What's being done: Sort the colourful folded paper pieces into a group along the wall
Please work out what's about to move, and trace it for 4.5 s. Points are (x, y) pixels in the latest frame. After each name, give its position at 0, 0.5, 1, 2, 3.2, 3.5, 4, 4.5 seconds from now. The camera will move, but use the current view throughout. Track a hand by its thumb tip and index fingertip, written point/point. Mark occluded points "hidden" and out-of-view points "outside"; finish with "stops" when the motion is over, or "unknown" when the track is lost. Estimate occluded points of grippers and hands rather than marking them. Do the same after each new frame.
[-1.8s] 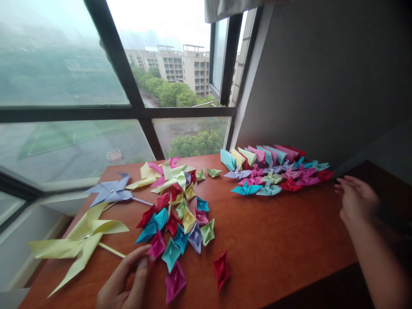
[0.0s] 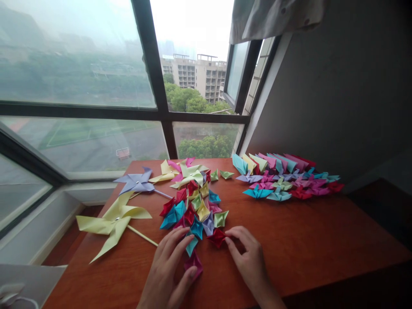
red paper boat: (218, 238) (217, 239) (218, 238) (217, 238) (219, 242) (220, 242) (242, 231) (263, 217)
pale green paper pinwheel: (191, 175) (191, 175) (191, 169) (191, 171) (189, 165) (191, 173) (188, 174) (188, 174)
left hand: (191, 263)/(195, 236) (212, 197)/(210, 183) (199, 190)/(196, 179) (200, 195)/(199, 194) (190, 174)/(190, 169) (189, 175)/(192, 170) (166, 227)/(170, 221) (167, 248)/(173, 240)
right hand: (229, 238)/(225, 239) (229, 238)/(227, 238) (229, 237)/(227, 237) (229, 237)/(226, 238) (233, 242)/(228, 244) (233, 242)/(228, 244) (256, 238)/(251, 237) (273, 223)/(270, 221)

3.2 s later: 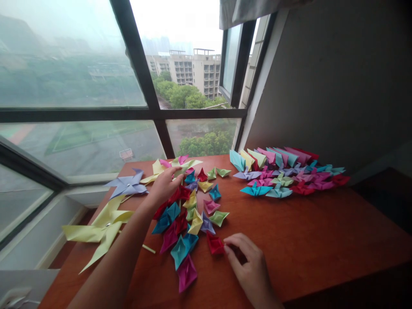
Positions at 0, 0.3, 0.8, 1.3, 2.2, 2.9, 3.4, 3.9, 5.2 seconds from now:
red paper boat: (215, 245) (215, 245) (238, 233) (262, 216) (262, 208) (262, 206) (260, 205) (266, 204) (254, 204)
pale green paper pinwheel: (182, 166) (184, 174) (180, 175) stops
left hand: (183, 175)/(184, 169) (181, 176)/(186, 170) (156, 233)/(161, 226) (159, 255)/(165, 246) (156, 248)/(159, 242) stops
right hand: (228, 246)/(224, 248) (229, 246)/(224, 248) (253, 241)/(248, 239) (272, 223)/(270, 221) (267, 215)/(269, 220) (268, 216)/(269, 219) (266, 212)/(265, 208) (273, 211)/(270, 209) (262, 212)/(259, 210)

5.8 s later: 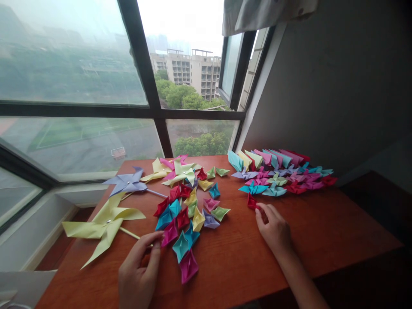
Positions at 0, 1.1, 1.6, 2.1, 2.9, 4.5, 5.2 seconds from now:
magenta paper boat: (189, 267) (189, 267) (194, 266) (200, 264) (219, 266) (268, 205) (267, 204)
left hand: (160, 243)/(162, 237) (174, 246)/(177, 235) unknown
right hand: (258, 210)/(256, 206) (228, 216)/(226, 204) (230, 217)/(226, 214) (223, 260)/(213, 250) (236, 267)/(228, 267) (277, 213)/(277, 214) (275, 212)/(273, 210)

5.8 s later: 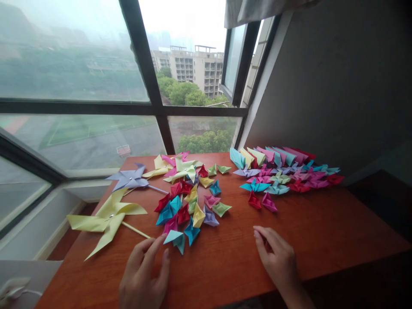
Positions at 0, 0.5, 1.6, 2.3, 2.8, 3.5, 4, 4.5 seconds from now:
light teal paper boat: (175, 239) (181, 246) (179, 246) (204, 255) (215, 260) (283, 209) (283, 203) (283, 203)
left hand: (165, 251)/(165, 236) (169, 248)/(173, 241) (167, 248)/(169, 240) (196, 254)/(197, 259) (204, 259)/(207, 262) (201, 266)/(207, 264) stops
right hand: (258, 235)/(253, 232) (255, 221)/(253, 214) (262, 212)/(261, 206) (216, 267)/(211, 259) (227, 272)/(220, 262) (295, 224)/(293, 219) (291, 209)/(290, 207) (290, 209)/(289, 207)

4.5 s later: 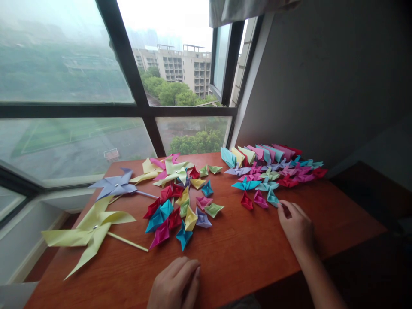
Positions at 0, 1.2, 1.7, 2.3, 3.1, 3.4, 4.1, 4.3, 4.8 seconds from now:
blue paper boat: (183, 237) (183, 235) (196, 249) (203, 258) (251, 219) (292, 199) (284, 196) stops
left hand: (196, 272)/(202, 270) (184, 256)/(188, 244) (179, 260)/(187, 258) (188, 268)/(197, 268) (188, 263)/(197, 261) (188, 260)/(196, 260) stops
right hand: (280, 204)/(279, 202) (244, 236)/(238, 231) (244, 235)/(238, 230) (219, 256)/(212, 252) (265, 232)/(262, 228) (301, 204)/(301, 204) (291, 202)/(290, 202) stops

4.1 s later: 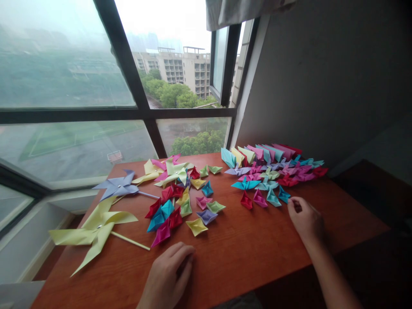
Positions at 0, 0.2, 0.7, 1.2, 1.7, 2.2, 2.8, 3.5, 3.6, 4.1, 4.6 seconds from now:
right hand: (290, 201)/(290, 201) (290, 202)/(289, 202) (290, 201)/(291, 200) (290, 204)/(292, 200) (290, 202)/(290, 197) (294, 203)/(293, 198) (287, 203)/(292, 197) (290, 203)/(294, 197) (290, 203)/(294, 197) (292, 203)/(295, 198) (280, 204)/(280, 201)

